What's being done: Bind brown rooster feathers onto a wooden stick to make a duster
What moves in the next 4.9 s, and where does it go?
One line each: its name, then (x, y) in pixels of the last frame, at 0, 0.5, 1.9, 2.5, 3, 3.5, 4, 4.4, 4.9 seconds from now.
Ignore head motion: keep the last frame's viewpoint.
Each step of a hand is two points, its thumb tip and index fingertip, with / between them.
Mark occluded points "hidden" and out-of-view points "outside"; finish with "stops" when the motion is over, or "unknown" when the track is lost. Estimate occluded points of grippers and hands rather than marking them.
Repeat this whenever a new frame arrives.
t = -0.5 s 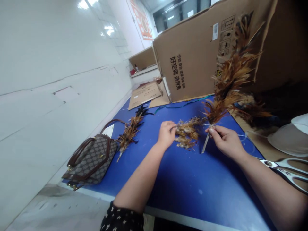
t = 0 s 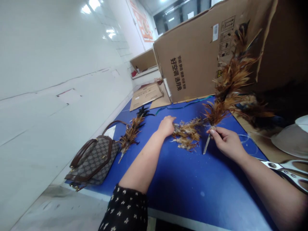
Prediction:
long feather duster on wooden stick: (227, 89) (223, 89) (220, 97) (213, 97) (212, 97) (206, 101) (212, 100) (204, 98) (206, 97)
small tuft of brown feathers: hidden hidden (170, 138) (182, 131) (197, 129) (196, 132) hidden hidden hidden
left hand: (172, 124)/(176, 117) (167, 132)/(172, 129) (163, 135)/(161, 137) (185, 139)/(182, 143) (207, 137)/(200, 140) (203, 142)/(201, 143) (200, 141)/(197, 143) (196, 139)/(194, 139) (196, 142)/(198, 141)
right hand: (210, 131)/(208, 134) (210, 132)/(207, 134) (209, 132)/(207, 136) (204, 135)/(203, 140) (204, 136)/(205, 144) (200, 139)/(202, 147) (199, 139)/(200, 148) (196, 139)/(197, 146) (195, 138)/(194, 143)

